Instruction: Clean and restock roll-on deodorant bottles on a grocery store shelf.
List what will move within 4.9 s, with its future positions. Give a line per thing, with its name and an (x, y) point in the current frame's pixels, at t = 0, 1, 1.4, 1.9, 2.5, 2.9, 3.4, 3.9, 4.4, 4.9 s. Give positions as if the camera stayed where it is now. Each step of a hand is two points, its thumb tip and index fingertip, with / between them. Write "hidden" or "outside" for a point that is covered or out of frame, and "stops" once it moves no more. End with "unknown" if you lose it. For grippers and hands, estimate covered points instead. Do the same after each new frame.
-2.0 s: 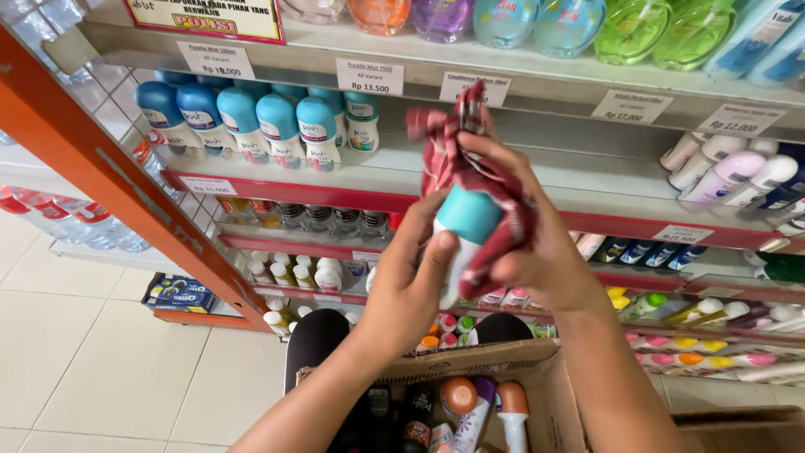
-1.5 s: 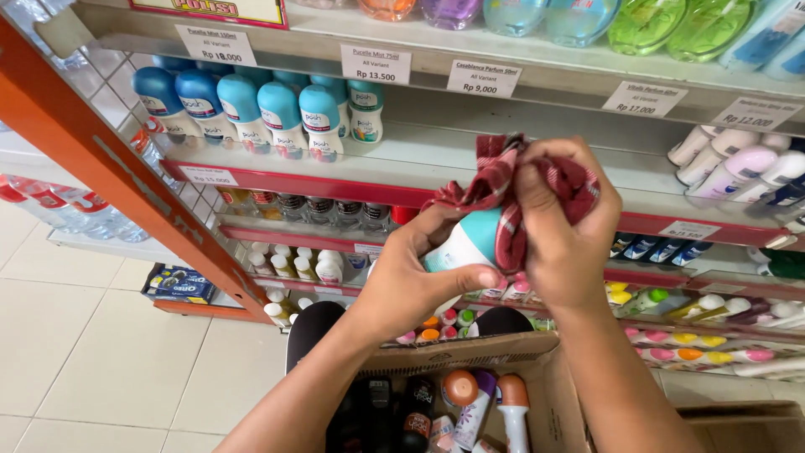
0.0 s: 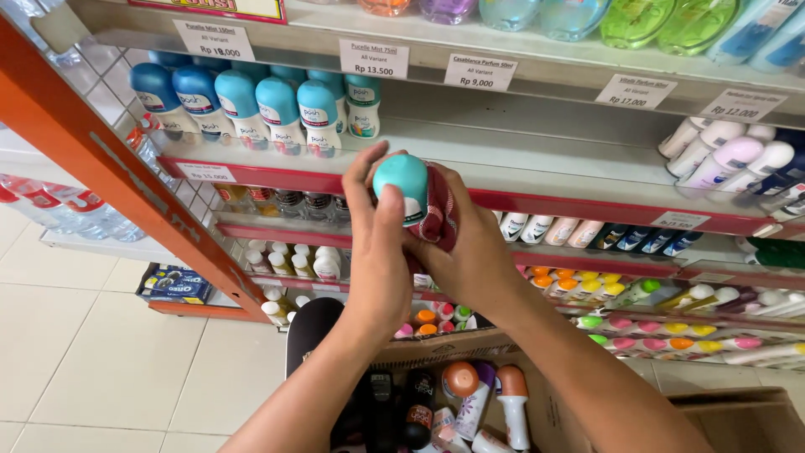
teal-capped white roll-on deodorant: (402, 195) (393, 215) (387, 205) (419, 207) (433, 197) (409, 182) (382, 182) (469, 201) (475, 249) (418, 235)
red plaid cloth: (435, 211) (449, 238) (445, 246) (449, 280) (475, 265) (449, 255) (482, 212) (492, 200) (537, 200) (433, 247)
left hand: (368, 184)/(372, 164) (323, 177)/(381, 168) (307, 179)/(361, 165) (412, 209)/(410, 159) (446, 215)/(431, 169) (392, 188)/(417, 145) (341, 179)/(401, 163) (432, 207)/(455, 194) (436, 203)/(482, 247) (396, 226)/(422, 228)
right hand: (396, 239)/(421, 169) (454, 200)/(438, 177) (431, 248)/(429, 194) (422, 270)/(424, 183) (464, 198)/(437, 199) (430, 260)/(436, 161) (478, 195)/(465, 158) (433, 286)/(485, 130) (514, 184)/(522, 166) (397, 292)/(405, 192)

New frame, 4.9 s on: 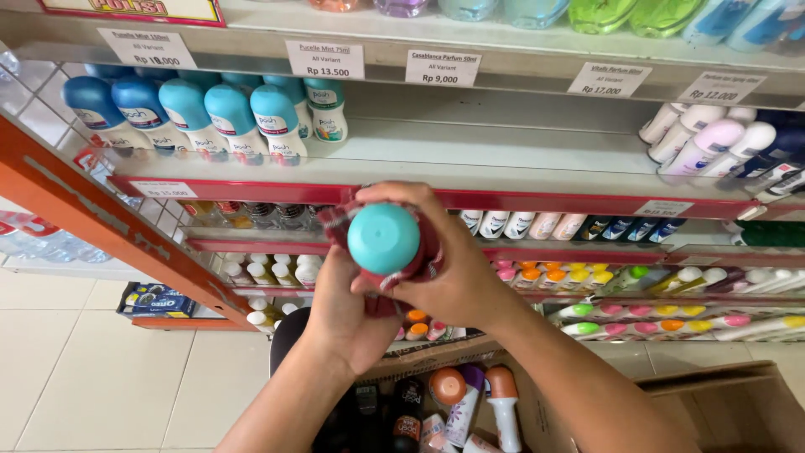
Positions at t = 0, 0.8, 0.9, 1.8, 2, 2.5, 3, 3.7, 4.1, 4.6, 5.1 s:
teal-capped white roll-on deodorant: (385, 243) (337, 219) (325, 216) (443, 230) (464, 254) (429, 228) (362, 208) (401, 215) (434, 255) (356, 198) (364, 213)
red plaid cloth: (396, 258) (388, 247) (388, 246) (484, 225) (516, 231) (454, 257) (399, 263) (485, 163) (473, 226) (397, 221) (431, 268)
left hand: (365, 233)/(392, 233) (277, 193)/(346, 189) (264, 194)/(337, 183) (439, 237)/(437, 213) (443, 236)/(435, 232) (389, 228)/(400, 219) (330, 201)/(392, 186) (401, 216)/(384, 188) (453, 278)/(453, 257) (330, 194)/(378, 172) (374, 217)/(321, 152)
right hand: (362, 307)/(362, 202) (385, 297)/(340, 222) (392, 278)/(347, 223) (476, 191)/(477, 157) (528, 167)/(496, 179) (431, 223)/(430, 177) (377, 245)/(391, 155) (484, 169)/(487, 125) (469, 184)/(440, 173) (370, 309)/(383, 158) (400, 224)/(406, 189)

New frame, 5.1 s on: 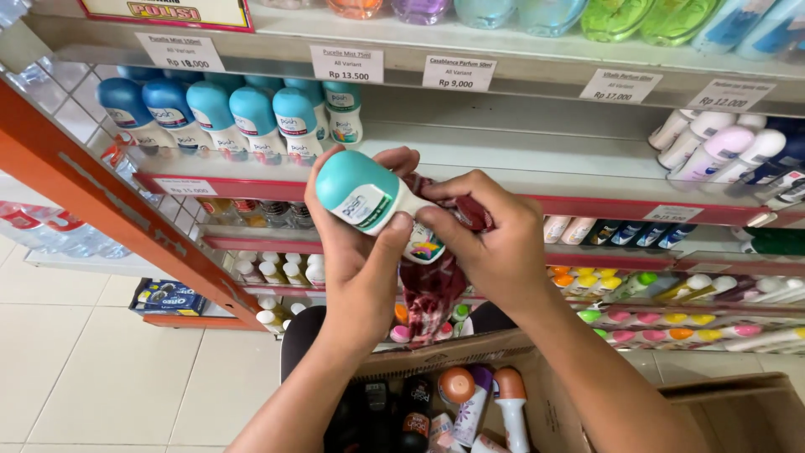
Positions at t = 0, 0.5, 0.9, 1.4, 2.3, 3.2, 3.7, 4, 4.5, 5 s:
teal-capped white roll-on deodorant: (381, 208) (318, 206) (327, 202) (397, 194) (323, 163) (327, 142) (318, 139) stops
red plaid cloth: (443, 264) (363, 230) (477, 196) (556, 144) (511, 164) stops
left hand: (391, 210)/(340, 149) (301, 194)/(300, 172) (337, 191)/(324, 163) (421, 208)/(407, 187) (325, 185)/(299, 146) (318, 203)/(308, 162) (323, 204)/(310, 159) (324, 204)/(309, 159) (324, 204)/(309, 158) (307, 204)/(290, 186)
right hand: (414, 220)/(421, 187) (368, 305)/(326, 252) (488, 152)/(483, 130) (582, 89)/(580, 80) (325, 187)/(314, 130) (330, 145)/(356, 107) (322, 143)/(353, 111) (319, 141)/(349, 114) (320, 139)/(349, 113) (324, 146)/(358, 108)

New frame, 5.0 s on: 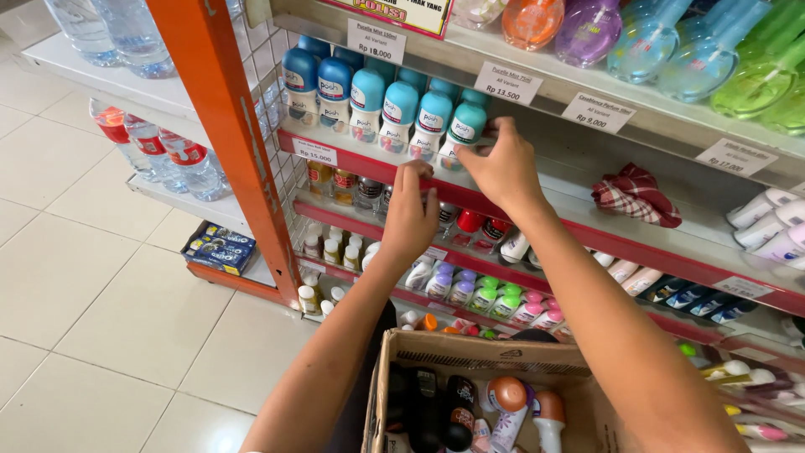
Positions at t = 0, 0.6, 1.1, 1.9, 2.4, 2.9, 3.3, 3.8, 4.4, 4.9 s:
red plaid cloth: (635, 196) (635, 196) hidden hidden hidden (593, 211) (594, 190) (544, 215) (620, 223) (603, 265)
teal-capped white roll-on deodorant: hidden hidden outside (527, 438) (607, 319) (531, 255) (533, 247) (562, 231) (586, 268) (573, 300)
left hand: (430, 189)/(424, 170) (411, 231)/(418, 232) (456, 437)/(459, 433) outside/(499, 442) (635, 350)/(623, 324) (559, 264)/(543, 231) (550, 257)/(523, 238) (540, 238)/(526, 209) (574, 277)/(563, 246) (562, 273)/(568, 285)
right hand: (460, 145)/(495, 121) (515, 245)/(515, 222) (495, 422)/(501, 421) outside (623, 308)/(614, 284) (599, 213)/(610, 193) (597, 205)/(600, 187) (585, 247)/(590, 186) (660, 292)/(722, 232) (606, 269)/(621, 246)

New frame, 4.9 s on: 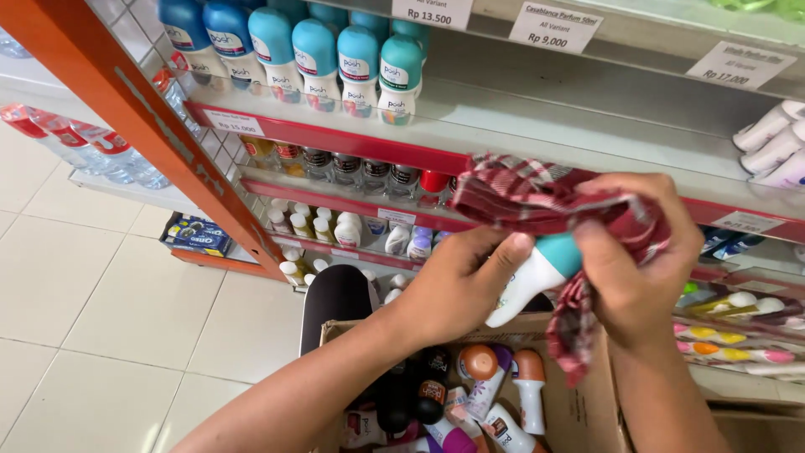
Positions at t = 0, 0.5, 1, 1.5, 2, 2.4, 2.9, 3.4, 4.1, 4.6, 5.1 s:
red plaid cloth: (566, 226) (521, 181) (614, 181) (571, 174) (604, 173) (576, 210) (536, 207) (608, 166) (549, 189) (539, 200) (533, 208)
teal-capped white roll-on deodorant: (535, 271) (492, 244) (549, 277) (526, 233) (548, 266) (545, 228) (502, 224) (534, 253) (502, 231) (502, 214) (487, 210)
left hand: (524, 237)/(537, 246) (481, 197)/(501, 188) (570, 319)/(543, 228) (519, 251)/(523, 203) (532, 242)/(569, 243) (522, 231)/(537, 209) (481, 202)/(504, 187) (521, 231)/(533, 215) (474, 195)/(504, 201) (461, 203)/(482, 184) (458, 186)/(475, 173)
right hand: (576, 227)/(596, 193) (477, 308)/(527, 182) (626, 193)/(639, 163) (528, 284)/(537, 207) (620, 219)/(605, 191) (540, 263)/(593, 197) (550, 243)/(586, 185) (592, 194)/(625, 164) (522, 249)/(552, 215) (494, 264)/(524, 223) (478, 281)/(536, 222)

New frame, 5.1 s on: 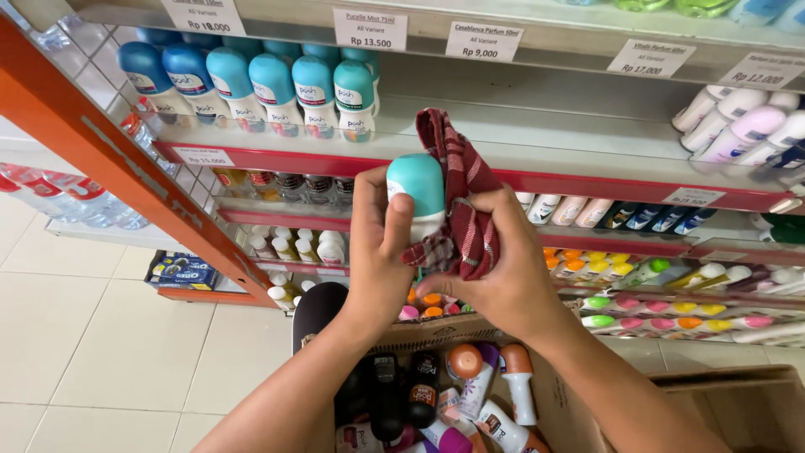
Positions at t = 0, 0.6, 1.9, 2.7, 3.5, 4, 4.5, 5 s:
red plaid cloth: (462, 201) (442, 219) (461, 197) (460, 190) (458, 199) (427, 260) (438, 301) (446, 315)
teal-capped white roll-on deodorant: (416, 208) (396, 213) (431, 228) (434, 225) (422, 233) (373, 222) (405, 220) (414, 224)
left hand: (391, 190)/(411, 177) (370, 191)/(375, 171) (420, 200)/(425, 184) (430, 212)/(418, 178) (391, 196)/(407, 196) (319, 185)/(361, 181) (363, 187)/(396, 174) (383, 193)/(410, 181)
right hand: (424, 274)/(466, 214) (419, 282)/(443, 241) (435, 247)/(461, 213) (438, 250)/(461, 216) (432, 256)/(454, 230) (406, 319)/(434, 283) (414, 320)/(428, 272) (426, 321)/(432, 294)

